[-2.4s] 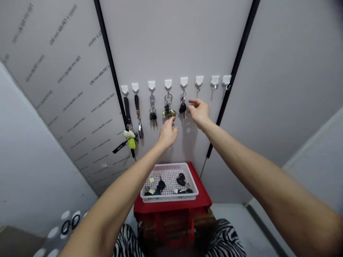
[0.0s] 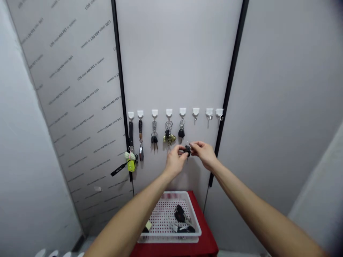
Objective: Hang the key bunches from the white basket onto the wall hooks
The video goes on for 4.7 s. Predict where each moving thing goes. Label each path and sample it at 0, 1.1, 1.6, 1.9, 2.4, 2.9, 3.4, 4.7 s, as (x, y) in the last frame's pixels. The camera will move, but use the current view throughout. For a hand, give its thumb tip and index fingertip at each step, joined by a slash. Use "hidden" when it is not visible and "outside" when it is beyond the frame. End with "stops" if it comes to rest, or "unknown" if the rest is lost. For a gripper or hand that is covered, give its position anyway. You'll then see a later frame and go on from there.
small black-headed key bunch: (187, 150) (195, 129) stops
large black-headed key bunch: (185, 229) (185, 229) (185, 229) (176, 219) (177, 206) (182, 189) (209, 135) (208, 128)
left hand: (186, 154)/(186, 150) (179, 178)/(181, 169) (171, 227)/(175, 219) (172, 223)/(176, 220) (176, 206)/(178, 201) (179, 191)/(181, 184) (203, 145)/(206, 136) (171, 209)/(173, 201)
right hand: (190, 144)/(191, 146) (197, 152)/(195, 149) (187, 228)/(184, 227) (182, 218)/(181, 220) (179, 199)/(179, 202) (184, 182)/(184, 186) (210, 129)/(209, 132) (183, 206)/(180, 204)

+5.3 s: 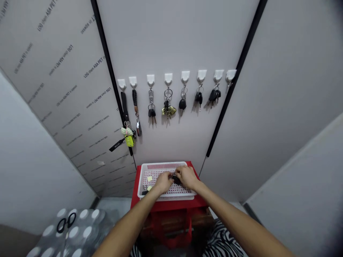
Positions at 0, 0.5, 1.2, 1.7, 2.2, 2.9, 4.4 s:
black lanyard key bunch with neon green tag: (128, 132) (128, 132) (128, 132) (128, 132) (128, 132) (128, 132) (107, 103)
brown strap keychain with black fob: (138, 121) (138, 121) (138, 121) (138, 121) (138, 121) (138, 121) (110, 91)
black fob key bunch: (175, 178) (177, 167) (227, 108) (233, 92) (228, 95) stops
left hand: (172, 180)/(174, 178) (176, 161)/(178, 164) (222, 118)/(226, 110) (226, 110)/(230, 101) (181, 142)/(182, 135) (159, 101)/(140, 69) (99, 68)/(98, 73)
right hand: (177, 172)/(176, 176) (181, 162)/(177, 164) (229, 101)/(226, 104) (234, 85)/(232, 89) unknown

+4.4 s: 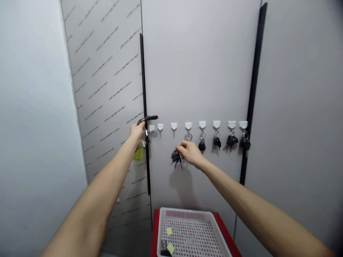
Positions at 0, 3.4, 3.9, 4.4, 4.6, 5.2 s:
black lanyard key bunch with neon green tag: (141, 143) hidden hidden (170, 226) stops
brown strap keychain with black fob: (147, 136) hidden hidden (185, 230) stops
large black-headed key bunch: (232, 141) (232, 141) (232, 141) (232, 141) (227, 139) (225, 125)
right hand: (178, 148)/(179, 151) (226, 235)/(218, 230) unknown

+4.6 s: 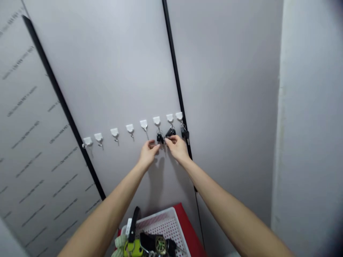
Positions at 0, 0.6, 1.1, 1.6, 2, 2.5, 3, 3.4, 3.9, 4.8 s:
small black-headed key bunch: (160, 138) (160, 138) (160, 138) (166, 135) (159, 132) (164, 136) (154, 163) (152, 172) (152, 205) hidden
large black-headed key bunch: (170, 133) (162, 121) (165, 174) hidden hidden hidden hidden hidden hidden hidden
black fob key bunch: (185, 133) (185, 133) (185, 133) (188, 132) (184, 132) (193, 133) (195, 124) (193, 128) (183, 169) hidden
left hand: (160, 146)/(157, 142) (163, 123)/(162, 120) (160, 171)/(161, 166) (163, 137)/(164, 139) (157, 127)/(159, 129) (160, 129)/(160, 131) (151, 155)/(150, 158) (147, 164)/(146, 167) (147, 198)/(147, 199) (109, 156)/(114, 173)
right hand: (168, 140)/(169, 140) (167, 118)/(167, 113) (163, 178)/(162, 172) (181, 135)/(187, 131) (179, 134)/(183, 133) (184, 130)/(188, 131) (178, 113)/(183, 114) (183, 132)/(186, 127) (169, 173)/(173, 174) (137, 149)/(138, 169)

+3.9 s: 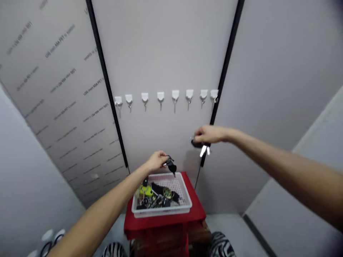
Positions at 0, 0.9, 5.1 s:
black lanyard key bunch with neon green tag: (145, 190) (145, 190) (133, 157)
left hand: (168, 159)/(168, 160) (146, 115)/(150, 131) (131, 141)/(130, 142)
right hand: (195, 142)/(199, 145) (174, 114)/(171, 132) (134, 134)/(136, 128)

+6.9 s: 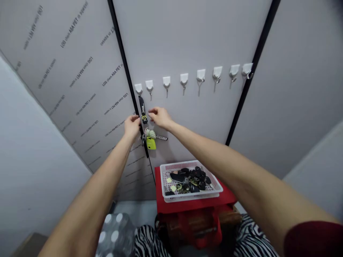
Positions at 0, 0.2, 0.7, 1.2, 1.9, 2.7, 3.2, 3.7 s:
brown strap keychain with black fob: (177, 176) (177, 176) (176, 178) (177, 179) (177, 175) (179, 173) (176, 165) (181, 145)
left hand: (140, 120)/(140, 118) (148, 142)/(148, 139) (172, 181)/(174, 174) (173, 183)/(175, 175) (172, 167)/(169, 163) (186, 162)/(181, 155) (187, 156)/(186, 153) (196, 155)/(189, 154)
right hand: (150, 116)/(148, 115) (170, 147)/(166, 147) (183, 184)/(178, 176) (185, 177)/(183, 178) (186, 178)/(180, 170) (184, 161)/(180, 161) unknown

